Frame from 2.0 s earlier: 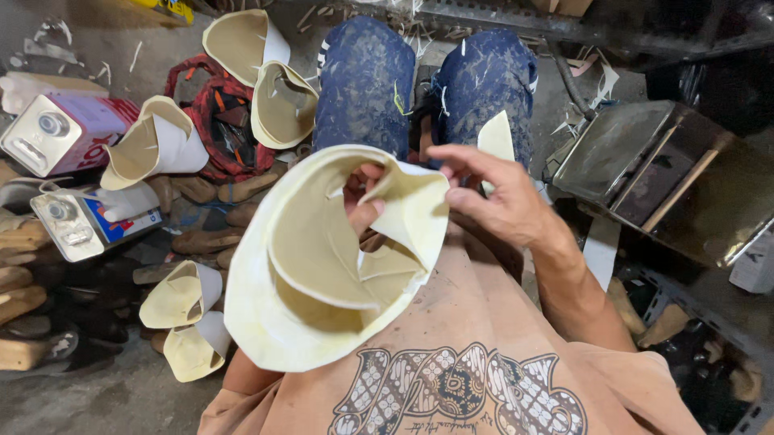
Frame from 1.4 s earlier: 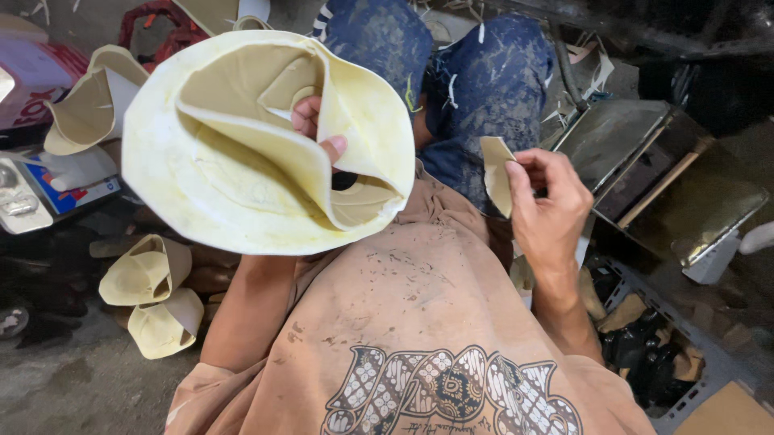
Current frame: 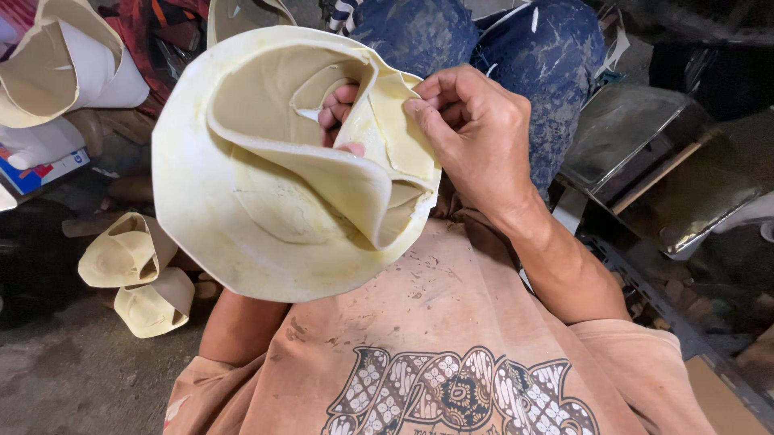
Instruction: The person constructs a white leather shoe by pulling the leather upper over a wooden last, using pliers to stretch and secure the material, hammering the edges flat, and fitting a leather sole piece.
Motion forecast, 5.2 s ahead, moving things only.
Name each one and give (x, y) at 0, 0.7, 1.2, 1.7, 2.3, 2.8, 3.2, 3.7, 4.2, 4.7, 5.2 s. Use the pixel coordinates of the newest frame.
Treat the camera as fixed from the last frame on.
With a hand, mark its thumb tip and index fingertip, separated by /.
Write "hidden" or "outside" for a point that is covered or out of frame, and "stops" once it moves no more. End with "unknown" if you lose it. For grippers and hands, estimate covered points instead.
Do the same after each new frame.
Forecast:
white leather shoe upper: (294, 163) (313, 235) (402, 312) (392, 311) (382, 295) (424, 315) (440, 345) (446, 345) (442, 340) (434, 322) (444, 174)
cream heel stiffener piece: (403, 133) (432, 213) (455, 270) (458, 261) (447, 241) hidden hidden hidden hidden hidden hidden
left hand: (306, 173)/(298, 140) (387, 226)/(382, 169) (412, 265)/(398, 209) (405, 254)/(365, 213) (385, 240)/(359, 184) (379, 229)/(378, 230) (424, 260)/(429, 233) (413, 267)/(406, 270) (430, 254)/(428, 234) (401, 233)/(392, 215) (315, 26)/outside
right hand: (417, 106)/(422, 105) (432, 161)/(445, 67) (434, 224)/(439, 217) (466, 251)/(450, 218) (447, 277)/(449, 199) (454, 250)/(492, 241) (461, 285)/(447, 249) (462, 284)/(462, 261) (455, 258)/(456, 248) (461, 258)/(469, 238) (526, 230)/(541, 198)

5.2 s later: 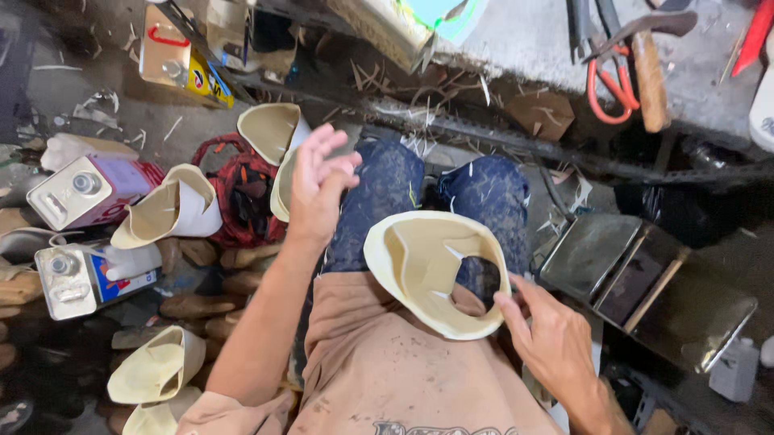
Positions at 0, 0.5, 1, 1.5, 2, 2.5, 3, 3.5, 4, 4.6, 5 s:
white leather shoe upper: (438, 273) (466, 321) (466, 321) (466, 321) (466, 321) (466, 321) (466, 321) (466, 321) (466, 321) (466, 321) (441, 296)
flat metal tin: (405, 24) (375, 19) (427, 195) (483, 185) (470, 197) (465, 212) (465, 212) (465, 212) (457, 197) (404, 160) (350, 85)
green noodle wrapper: (447, 12) outside (477, 216) (548, 209) (570, 218) (458, 167) (472, 179) (449, 171) (531, 212) (473, 136) (411, 46)
cream half-round toe stiffener: hidden hidden hidden hidden hidden (528, 212) (544, 218) (611, 202) hidden hidden hidden
left hand: (350, 177)/(332, 138) (371, 43)/(351, 32) (385, 210)/(397, 164) (535, 272)/(554, 226) (557, 271)/(557, 211) (447, 206)/(466, 201) (473, 239)/(482, 219) (447, 231)/(459, 210) (557, 312)/(582, 232) (346, 215)/(336, 189) (271, 132)/(297, 112)
right hand: (502, 308)/(512, 285) (556, 264)/(553, 242) (550, 251)/(495, 264) (624, 240)/(618, 267) (670, 261)/(649, 255) (505, 266)/(528, 232) (504, 244)/(536, 217) (650, 235)/(683, 199) (506, 349)/(505, 344) (488, 264)/(486, 226) (507, 284)/(498, 264)

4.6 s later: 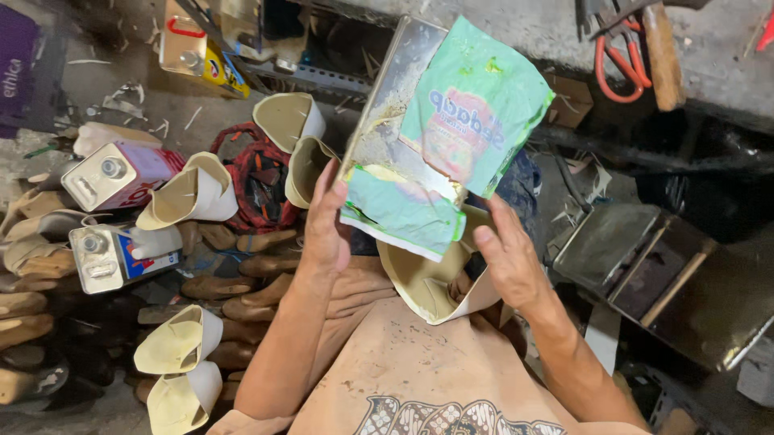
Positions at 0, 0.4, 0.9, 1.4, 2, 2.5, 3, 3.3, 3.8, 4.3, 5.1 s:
white leather shoe upper: (438, 280) (429, 262) (436, 220) (445, 280) (470, 261) (456, 238) (522, 249) (525, 247) (515, 245) (519, 239) (535, 227)
flat metal tin: (405, 133) (349, 54) outside stops
green noodle wrapper: (475, 109) (410, 13) hidden hidden hidden hidden hidden hidden hidden hidden hidden
cream half-round toe stiffener: hidden hidden hidden (529, 292) (529, 292) (529, 292) (657, 270) (515, 224) (507, 228) (512, 222) hidden
left hand: (345, 186)/(339, 163) (272, 103)/(299, 84) (260, 39)/(231, 22) (419, 226)/(426, 236) (436, 201)/(442, 208) (416, 250)/(416, 232) (471, 264)/(489, 242) (483, 259)/(494, 243) (472, 264)/(484, 244) (487, 241)/(488, 249) (495, 238)/(491, 247)
right hand: (487, 240)/(488, 203) (505, 260)/(498, 241) (518, 263)/(515, 246) (494, 296)/(535, 241) (464, 320)/(461, 318) (567, 281)/(565, 260) (686, 309)/(702, 310) (547, 248)/(553, 239) (544, 255)/(548, 244) (542, 255)/(546, 243) (525, 242)/(545, 240)

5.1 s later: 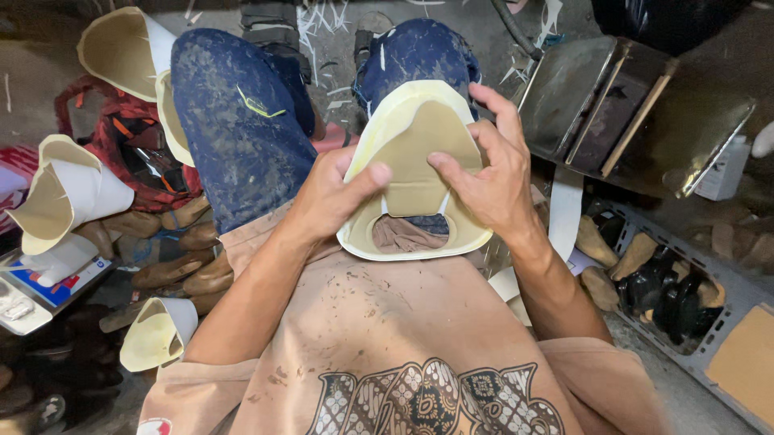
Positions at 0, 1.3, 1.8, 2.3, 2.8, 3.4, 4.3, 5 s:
white leather shoe upper: (414, 172) (417, 280) (240, 173) (478, 86) (509, 122) (413, 104) (304, 132) (286, 129)
wooden shoe last: hidden hidden hidden hidden hidden (264, 169) (374, 128) (352, 133)
left hand: (388, 176)/(398, 177) (417, 327)/(315, 258) (259, 237)/(276, 161) unknown
right hand: (435, 160)/(459, 148) (470, 236)/(460, 211) (436, 283)/(441, 98) (538, 180)/(567, 160) (564, 208)/(596, 188) (521, 227)/(561, 194) (400, 163)/(399, 113) (385, 174)/(383, 107)

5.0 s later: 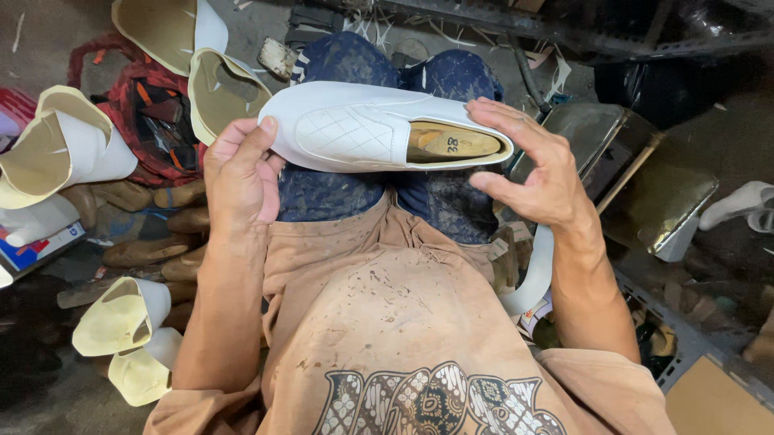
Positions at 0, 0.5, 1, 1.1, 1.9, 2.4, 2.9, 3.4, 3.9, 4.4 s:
white leather shoe upper: (375, 128) (381, 128) (380, 131) (382, 131) (383, 130) (381, 128) (375, 129) (378, 128) (380, 131) (445, 184)
wooden shoe last: (441, 143) (446, 141) (448, 145) (451, 145) (440, 147) (449, 145) (445, 147) (450, 146) (451, 151) (515, 176)
left hand: (272, 126)/(275, 129) (273, 128)/(268, 134) (275, 130)/(271, 136) (277, 130)/(270, 138) (263, 129)/(265, 133) (276, 130)/(277, 133) (274, 126)/(276, 136) (277, 123)/(274, 132) (284, 123)/(283, 134) (343, 199)/(338, 207)
right hand: (466, 184)/(477, 126) (510, 146)/(471, 120) (514, 152)/(474, 122) (518, 157)/(481, 117) (491, 171)/(503, 140) (487, 170)/(495, 139) (484, 167)/(490, 135) (488, 165)/(495, 135) (491, 170)/(499, 133) (353, 207)/(341, 187)

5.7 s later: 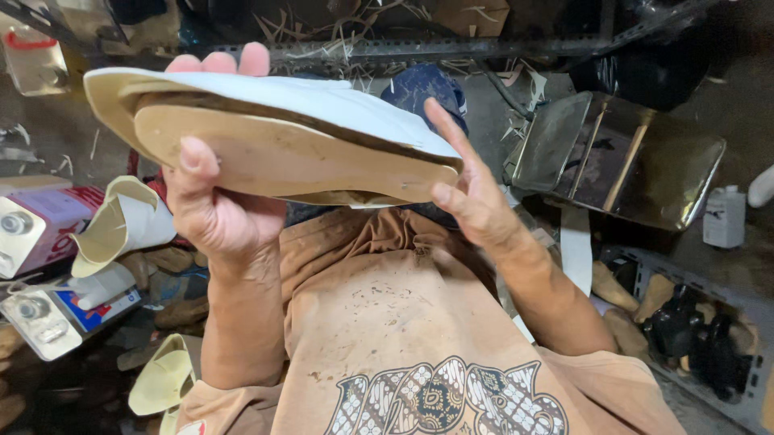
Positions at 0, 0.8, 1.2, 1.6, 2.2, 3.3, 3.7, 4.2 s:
white leather shoe upper: (278, 115) (197, 127) (206, 123) (223, 110) (215, 111) (313, 174) (327, 179) (320, 167)
wooden shoe last: (290, 155) (211, 161) (218, 141) (232, 127) (229, 125) (244, 150) (268, 145) (255, 136)
black-handled lasting pliers: hidden outside outside outside outside (436, 230) (467, 260) (472, 242)
left hand: (217, 160)/(218, 92) (159, 169)/(130, 109) (201, 148)/(183, 105) (229, 131)/(208, 87) (231, 129)/(208, 79) (355, 207)/(349, 161) (364, 212)/(386, 184) (363, 231)/(370, 157)
right hand: (438, 197)/(439, 108) (430, 77)/(429, 27) outside outside outside (441, 278)/(414, 256) (464, 295)/(446, 298) (479, 282)/(456, 288)

